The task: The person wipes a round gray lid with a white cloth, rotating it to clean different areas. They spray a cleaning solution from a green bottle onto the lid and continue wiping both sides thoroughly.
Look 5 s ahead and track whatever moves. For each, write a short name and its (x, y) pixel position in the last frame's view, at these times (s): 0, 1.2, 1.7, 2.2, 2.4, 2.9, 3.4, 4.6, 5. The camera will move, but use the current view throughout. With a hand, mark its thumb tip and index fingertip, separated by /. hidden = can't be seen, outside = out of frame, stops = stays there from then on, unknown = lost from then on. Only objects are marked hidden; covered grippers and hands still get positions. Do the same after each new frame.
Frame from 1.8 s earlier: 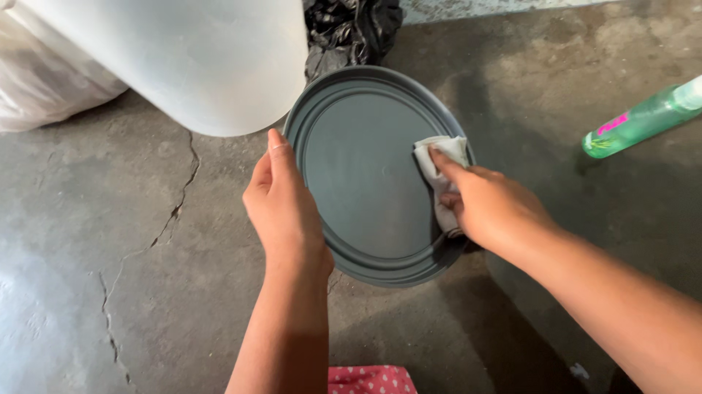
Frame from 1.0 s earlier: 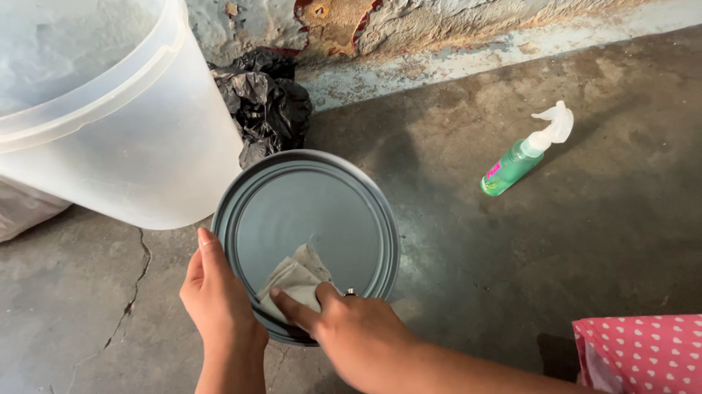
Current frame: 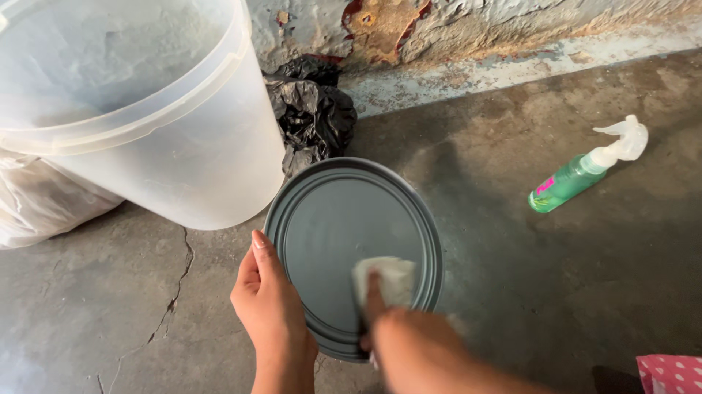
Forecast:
round gray lid: (353, 254) (410, 268) (417, 268) (424, 266) (429, 279) (427, 286) stops
white cloth: (385, 285) (367, 227) (372, 224) (455, 182) (451, 192) (422, 204) (440, 197) (441, 199) (445, 192)
left hand: (257, 236)/(284, 234) (318, 229)/(346, 213) (340, 228)/(351, 213) (343, 222)/(357, 213) (354, 226)/(374, 225) (375, 236)/(377, 227) (370, 238)/(379, 224) (392, 257)/(399, 229) (400, 273)/(395, 226)
right hand: (384, 333)/(382, 275) (398, 285)/(348, 243) (403, 272)/(368, 254) (458, 190)/(448, 166) (451, 205)/(428, 180) (435, 213)/(404, 199) (444, 211)/(421, 190) (456, 216)/(421, 196) (458, 209)/(426, 181)

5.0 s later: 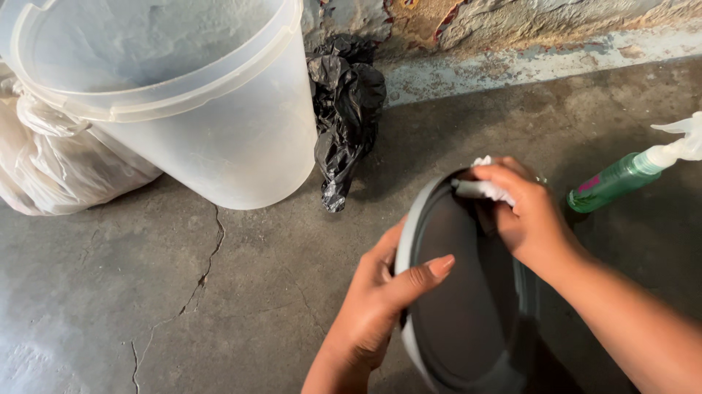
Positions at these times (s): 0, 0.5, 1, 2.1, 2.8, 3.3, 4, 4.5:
round gray lid: (466, 282) (469, 280) (474, 285) (462, 294) (432, 262) (382, 250) stops
white cloth: (485, 188) (485, 188) (463, 203) (471, 207) (484, 206) (378, 260) (431, 213) (410, 216)
left hand: (441, 268)/(431, 220) (440, 254)/(433, 218) (447, 262)/(433, 221) (430, 290)/(427, 216) (384, 264)/(376, 201) (314, 238)/(299, 196) (317, 248)/(300, 196) (315, 244)/(294, 197)
right hand: (496, 206)/(466, 175) (492, 202)/(470, 179) (477, 209)/(454, 200) (481, 219)/(456, 195) (477, 234)/(481, 192) (395, 308)/(361, 283) (444, 260)/(405, 224) (440, 267)/(387, 240)

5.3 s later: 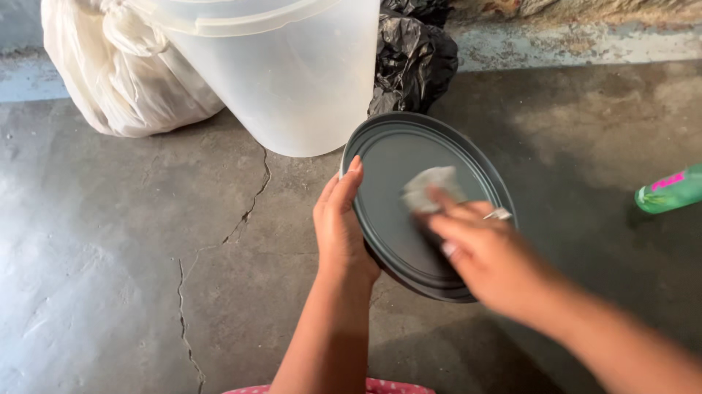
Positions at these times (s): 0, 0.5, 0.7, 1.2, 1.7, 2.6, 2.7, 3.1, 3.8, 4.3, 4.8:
round gray lid: (426, 206) (396, 198) (398, 200) (413, 197) (417, 201) (405, 205) (406, 206) (411, 203) (419, 201) (436, 208) (466, 219)
white cloth: (432, 190) (393, 209) (375, 236) (368, 238) (381, 233) (407, 223) (384, 238) (420, 209) (398, 232) (477, 207) (437, 233)
left hand: (351, 166)/(362, 159) (304, 168)/(311, 169) (294, 170)/(302, 169) (305, 169)/(311, 171) (314, 173)/(320, 174) (313, 179)/(316, 182) (313, 179)/(315, 182) (321, 176)/(326, 177) (334, 180)/(335, 176) (348, 188)/(356, 188) (379, 195)/(382, 197)
right hand: (454, 248)/(429, 222) (441, 261)/(402, 240) (426, 274)/(382, 259) (407, 273)/(377, 259) (413, 262)/(385, 242) (415, 270)/(398, 249) (409, 280)/(391, 266) (435, 264)/(405, 221) (419, 299)/(398, 252) (493, 209)/(470, 161) (464, 241)/(433, 208)

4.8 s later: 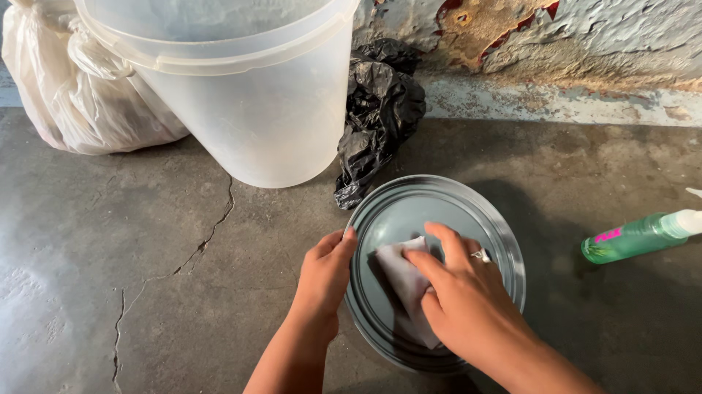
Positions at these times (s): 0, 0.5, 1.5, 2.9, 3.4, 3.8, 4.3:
round gray lid: (434, 271) (442, 279) (442, 279) (442, 279) (442, 279) (440, 273) (453, 255)
white cloth: (407, 279) (393, 278) (410, 209) (498, 254) (527, 321) (498, 281) (463, 243)
left hand: (352, 235)/(356, 235) (368, 297)/(331, 253) (438, 348)/(400, 255) (445, 343)/(400, 254) (446, 311)/(401, 251) (360, 260)/(342, 255) (368, 223)/(363, 202)
right hand: (432, 290)/(404, 253) (405, 320)/(377, 271) (418, 225)/(396, 211) (485, 277)/(505, 261) (512, 317)/(514, 287) (508, 286)/(516, 254) (488, 270)/(464, 230)

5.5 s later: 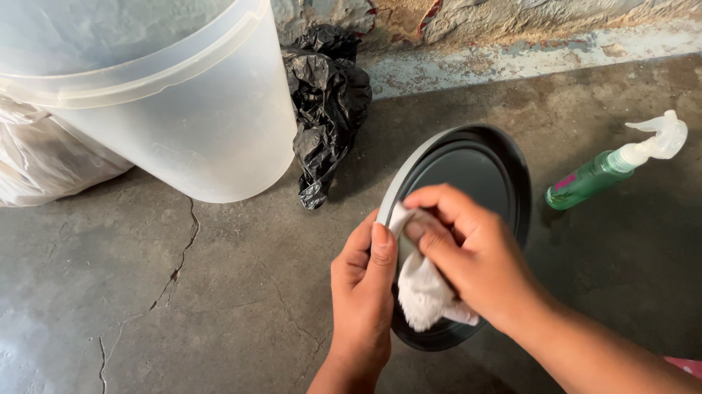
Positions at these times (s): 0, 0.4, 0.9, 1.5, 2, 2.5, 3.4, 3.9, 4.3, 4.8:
round gray lid: (455, 235) (415, 233) (401, 222) (388, 242) (390, 245) (390, 245) (390, 245) (390, 245) (394, 248) (401, 235)
white cloth: (423, 279) (420, 351) (427, 341) (420, 309) (397, 314) (429, 248) (420, 230) (433, 223) (431, 225) (395, 232)
left hand: (379, 228)/(406, 207) (327, 213)/(362, 218) (320, 203)/(341, 200) (300, 233)/(308, 239) (354, 269)/(302, 230) (372, 302)/(327, 235) (374, 304)/(326, 233) (376, 304)/(330, 232) (335, 252)/(288, 236) (356, 222)/(363, 201)
right hand: (416, 231)/(404, 211) (405, 311)/(386, 311) (428, 312)/(391, 309) (432, 305)/(413, 318) (406, 313)/(380, 283) (447, 253)/(424, 220) (441, 252)/(403, 227) (452, 247)/(426, 222) (453, 249)/(424, 223) (420, 271)/(405, 250)

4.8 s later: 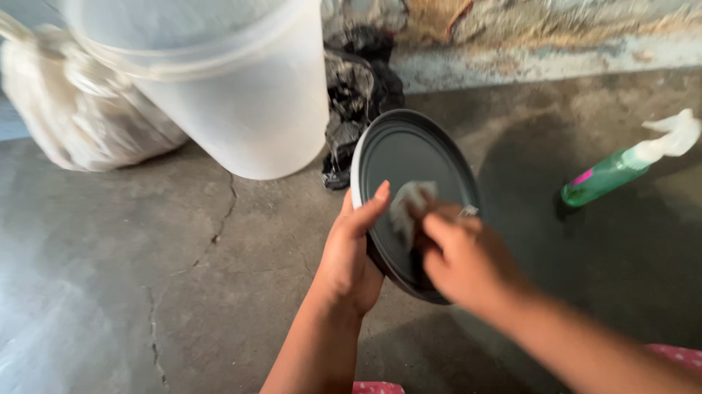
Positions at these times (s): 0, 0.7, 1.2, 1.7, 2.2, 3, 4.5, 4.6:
round gray lid: (418, 205) (658, 352) outside (415, 336) outside outside outside outside
white cloth: (411, 208) (523, 217) hidden outside outside outside outside (670, 389)
left hand: (378, 190)/(384, 175) (552, 376)/(465, 228) outside/(491, 284) outside/(265, 323) outside/(370, 335) outside outside outside
right hand: (433, 245)/(420, 225) (517, 287)/(500, 215) unknown

